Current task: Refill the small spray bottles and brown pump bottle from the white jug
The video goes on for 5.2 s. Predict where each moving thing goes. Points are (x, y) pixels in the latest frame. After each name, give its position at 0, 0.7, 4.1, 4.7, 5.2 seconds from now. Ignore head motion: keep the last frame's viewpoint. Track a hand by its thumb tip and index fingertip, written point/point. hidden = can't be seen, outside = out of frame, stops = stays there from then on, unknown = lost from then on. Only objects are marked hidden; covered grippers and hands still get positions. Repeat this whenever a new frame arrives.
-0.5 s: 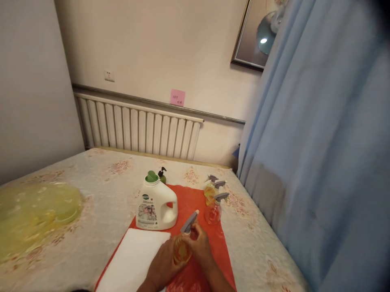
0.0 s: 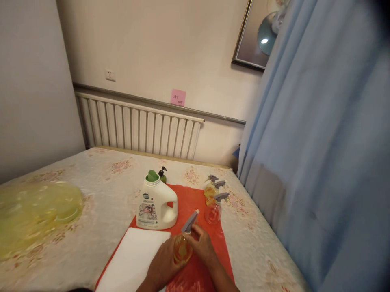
yellow spray bottle with grey trigger: (182, 247) (182, 247) hidden (198, 187) (198, 187)
left hand: (187, 258)/(186, 238) (187, 258)/(186, 236) (202, 189)/(196, 187) (197, 211)/(197, 208) (157, 243)/(159, 237)

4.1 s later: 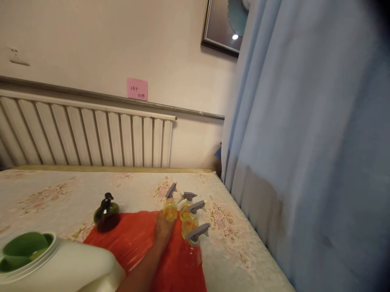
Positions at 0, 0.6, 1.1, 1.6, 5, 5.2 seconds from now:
brown pump bottle: (107, 217) (107, 217) (107, 217) (107, 217) (132, 239) outside
black pump head with tube: (107, 200) (107, 200) (107, 200) (107, 200) (158, 210) (162, 253)
left hand: (174, 215)/(168, 212) (162, 264)/(165, 256) outside outside unknown

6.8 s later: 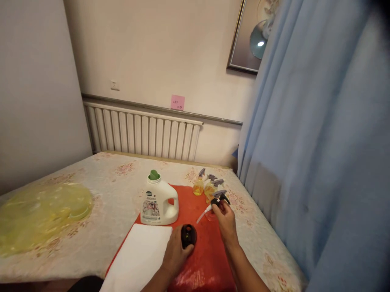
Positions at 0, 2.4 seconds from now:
black pump head with tube: (218, 201) (188, 221)
white jug with green spout: (158, 201) (195, 182)
right hand: (213, 203)/(212, 199) (202, 176)/(206, 175)

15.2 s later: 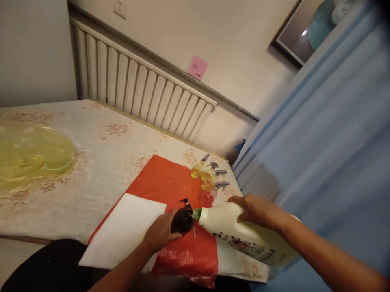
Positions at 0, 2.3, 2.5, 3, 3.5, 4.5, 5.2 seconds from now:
white jug with green spout: (244, 231) (245, 230) (245, 230) (245, 230) (245, 229) (243, 235) (228, 237)
right hand: (240, 221)/(232, 212) (241, 220)/(233, 211) (240, 220)/(233, 210) (239, 219)/(233, 210) (239, 218)/(232, 209) (240, 223)/(231, 212) (245, 232)/(247, 234)

